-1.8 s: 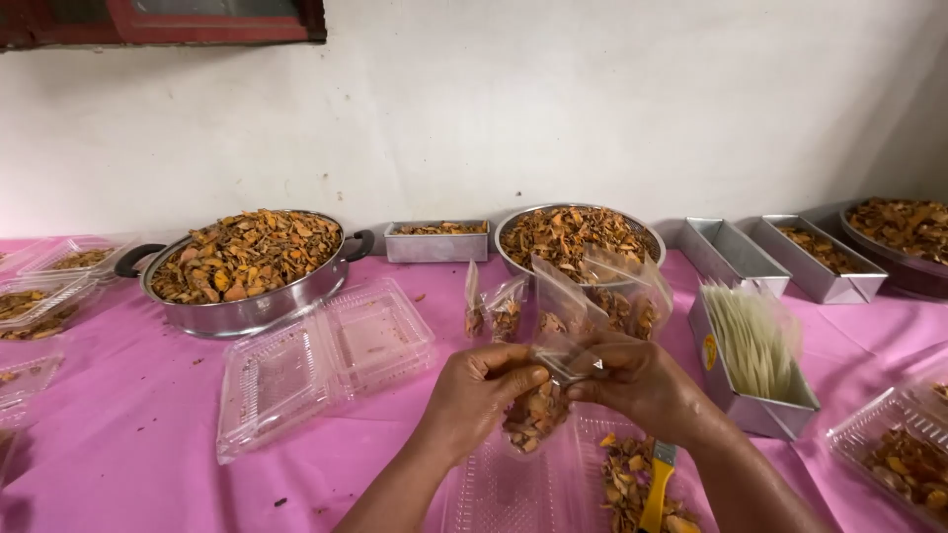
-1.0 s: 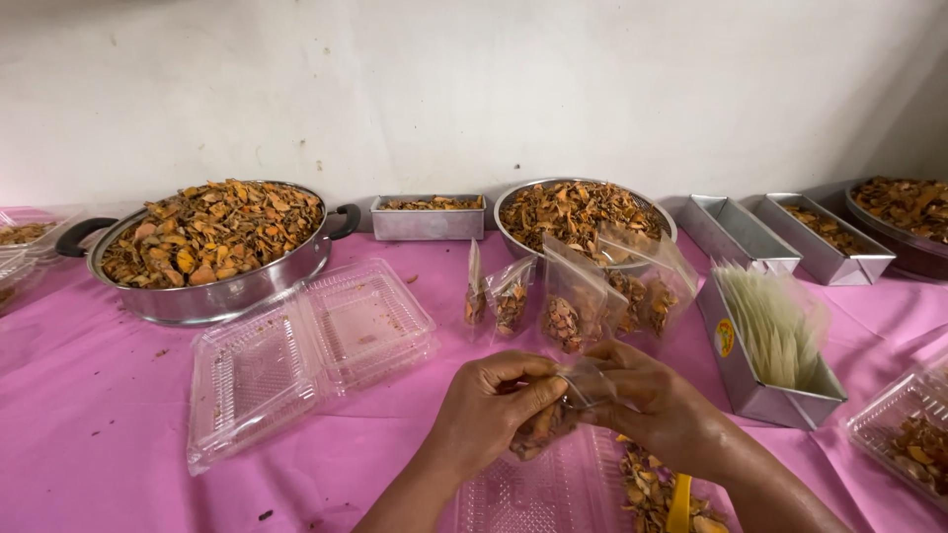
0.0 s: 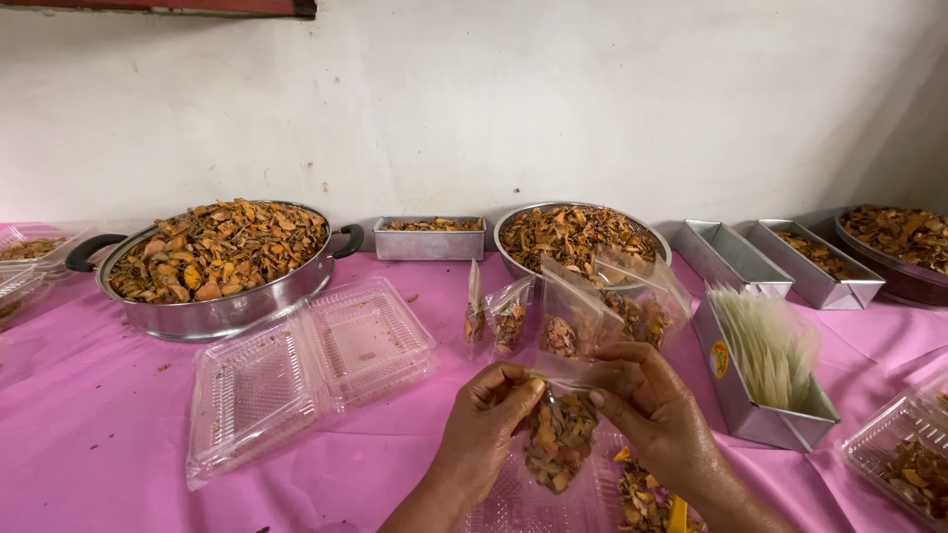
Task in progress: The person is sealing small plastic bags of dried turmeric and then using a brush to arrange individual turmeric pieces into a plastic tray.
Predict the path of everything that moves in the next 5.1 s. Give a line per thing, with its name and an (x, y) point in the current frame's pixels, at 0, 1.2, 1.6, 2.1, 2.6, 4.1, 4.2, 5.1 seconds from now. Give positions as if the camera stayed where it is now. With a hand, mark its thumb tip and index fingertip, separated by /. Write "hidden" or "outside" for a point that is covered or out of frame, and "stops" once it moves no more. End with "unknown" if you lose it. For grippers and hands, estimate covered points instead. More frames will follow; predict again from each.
left hand: (539, 389)/(542, 387) (548, 391)/(559, 383) (548, 395)/(558, 385) (560, 407)/(569, 395) (564, 413)/(568, 400) (561, 411)/(572, 402) (559, 408)/(566, 400) (548, 396)/(550, 390)
right hand: (595, 398)/(596, 359) (597, 404)/(602, 397) (589, 420)/(584, 418) (586, 428)/(570, 425) (592, 411)/(580, 396) (591, 415)/(604, 389) (598, 407)/(611, 384) (591, 416)/(586, 409)

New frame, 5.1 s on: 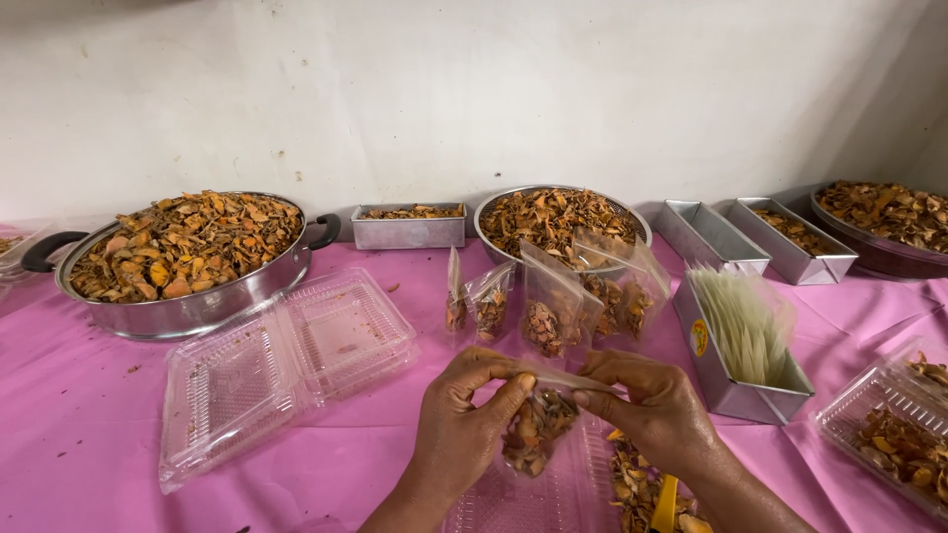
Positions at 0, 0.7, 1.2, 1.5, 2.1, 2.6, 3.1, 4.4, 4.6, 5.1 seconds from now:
small zip bag of dried turmeric: (541, 422) (546, 408) (550, 416) (557, 378) (563, 337) (564, 342) (558, 334) (624, 337) stops
yellow-handled brush: (667, 499) (667, 499) (667, 499) (667, 499) (667, 499) (667, 499) (667, 499) (667, 499) (667, 499) outside
left hand: (529, 381)/(532, 375) (524, 385)/(526, 379) (521, 376)/(525, 376) (506, 372)/(518, 360) (484, 353)/(486, 335) (515, 370)/(492, 346) (484, 351)/(509, 369) (538, 448)/(553, 426) (529, 439)/(553, 421) outside/(598, 528)
right hand: (574, 399)/(568, 392) (578, 386)/(570, 374) (585, 372)/(576, 366) (608, 354)/(596, 347) (606, 353)/(611, 361) (615, 351)/(607, 348) (619, 351)/(616, 356) (653, 352)/(676, 297) (673, 430)/(647, 430) (674, 470)/(669, 479)

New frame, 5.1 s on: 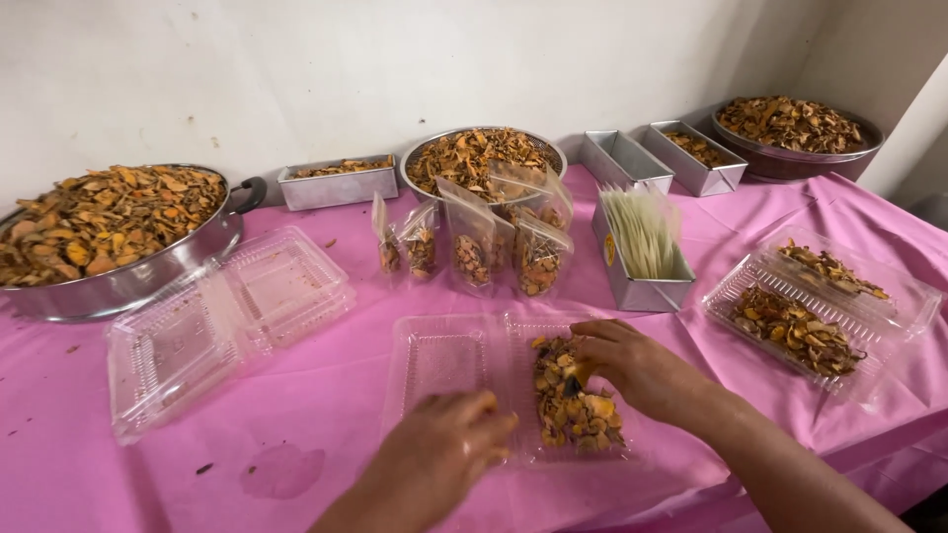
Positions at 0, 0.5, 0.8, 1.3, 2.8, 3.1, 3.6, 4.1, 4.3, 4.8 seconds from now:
yellow-handled brush: (584, 370) (588, 337) (605, 383) (583, 378) (570, 403) (628, 390) (734, 406) (782, 427) (713, 441) (761, 421)
clear plastic clamshell tray: (507, 388) (507, 388) (504, 400) (495, 416) stops
small dried turmeric slice: hidden hidden hidden hidden hidden hidden hidden (556, 410) (547, 395) (544, 368)
left hand: (504, 454)/(517, 421) (539, 507)/(545, 477) (537, 514)/(541, 494) (519, 508)/(528, 486) (513, 514)/(527, 487) (513, 505)/(527, 484) (562, 438)/(569, 446) (551, 410)/(563, 392) (561, 403)/(555, 377) (535, 366)/(539, 357)
right hand: (585, 371)/(582, 380) (570, 344)/(568, 335) (588, 387)/(582, 370) (562, 374)/(563, 373) (540, 411)/(539, 412) (597, 396)/(595, 394) (678, 391)/(673, 381) (692, 403)/(689, 389) (628, 425)/(628, 403) (692, 398)/(692, 387)

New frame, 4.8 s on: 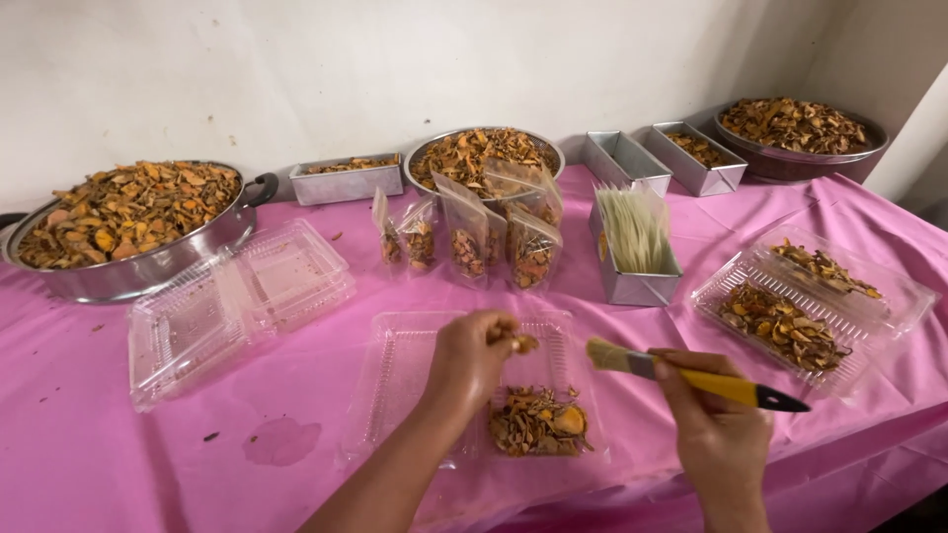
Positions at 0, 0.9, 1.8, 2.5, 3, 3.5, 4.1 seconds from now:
yellow-handled brush: (696, 378) (747, 417) (688, 394) (716, 422) (718, 424) (724, 426) (616, 405)
round orange turmeric slice: (569, 420) (569, 420) (569, 420) hidden hidden hidden (529, 364)
left hand: (516, 342)/(521, 333) (547, 375)/(529, 382) (527, 327)/(531, 313) (550, 435)/(561, 439) (553, 432)/(560, 433) (538, 399)/(546, 411) (528, 366)/(533, 364)
right hand: (664, 372)/(665, 361) (705, 402)/(707, 389) (656, 387)/(659, 376) (678, 407)/(681, 398) (683, 409)/(683, 399) (690, 412)/(690, 400) (588, 406)/(589, 392)

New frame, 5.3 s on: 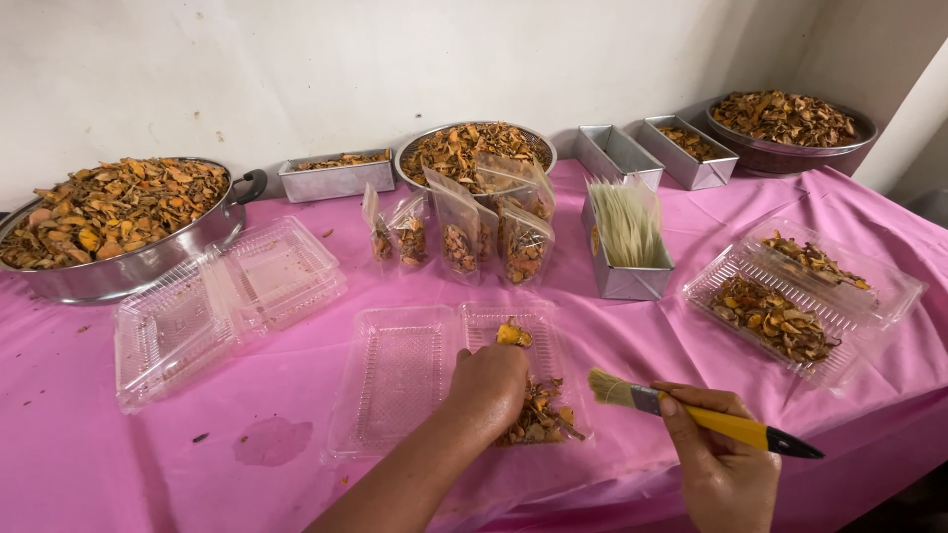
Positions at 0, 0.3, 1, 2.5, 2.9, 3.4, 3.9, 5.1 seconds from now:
yellow-handled brush: (702, 416) (695, 414) (661, 394) (679, 416) (642, 401) (623, 412) (687, 417) (630, 400)
left hand: (503, 390)/(514, 399) (509, 385)/(521, 393) (532, 373)/(538, 369) (492, 397)/(518, 402) (522, 403)/(533, 394) (517, 364)/(517, 350) (497, 339)/(516, 308) (518, 381)/(519, 369)
right hand: (669, 403)/(671, 393) (659, 402)/(661, 394) (636, 391)/(636, 381) (646, 405)/(645, 398) (609, 395)/(612, 386) (591, 410)/(590, 394) (653, 403)/(654, 396) (600, 395)/(604, 385)

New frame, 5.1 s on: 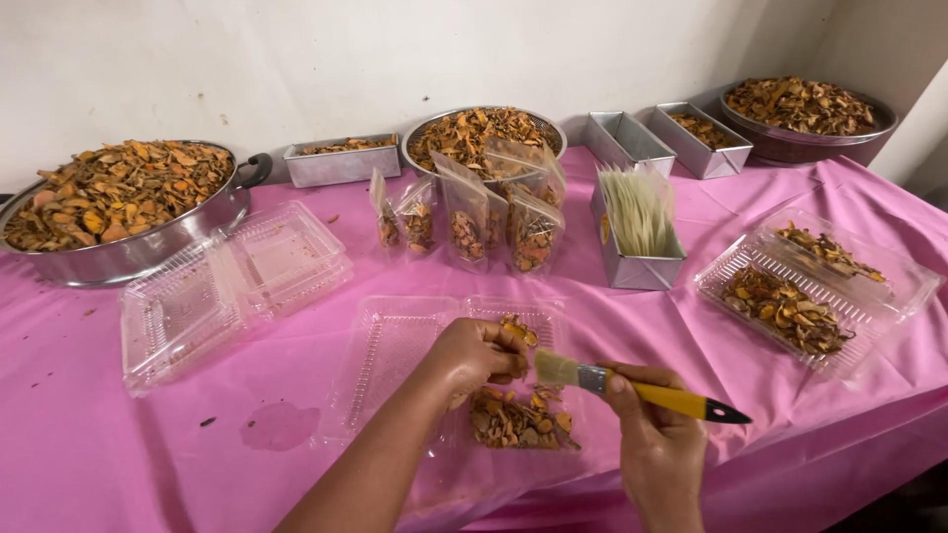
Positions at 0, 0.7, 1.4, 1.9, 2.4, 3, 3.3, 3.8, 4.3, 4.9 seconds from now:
yellow-handled brush: (643, 389) (697, 404) (681, 393) (631, 386) (685, 402) (687, 412) (691, 414) (685, 411) (616, 416) (679, 407)
left hand: (529, 369)/(529, 357) (520, 387)/(526, 386) (533, 377)/(553, 369) (530, 370)/(537, 351) (506, 328)/(511, 332) (533, 403)/(528, 394) (499, 413)/(522, 397) (528, 386)/(522, 386) (511, 389)/(514, 380) (517, 339)/(519, 325)
right hand: (612, 384)/(616, 374) (664, 392)/(666, 387) (651, 383)/(653, 374) (600, 380)/(603, 378) (653, 388)/(653, 384) (656, 399)/(654, 395) (658, 400)/(655, 394) (651, 399)/(652, 394) (593, 415)/(591, 405) (646, 396)/(645, 393)

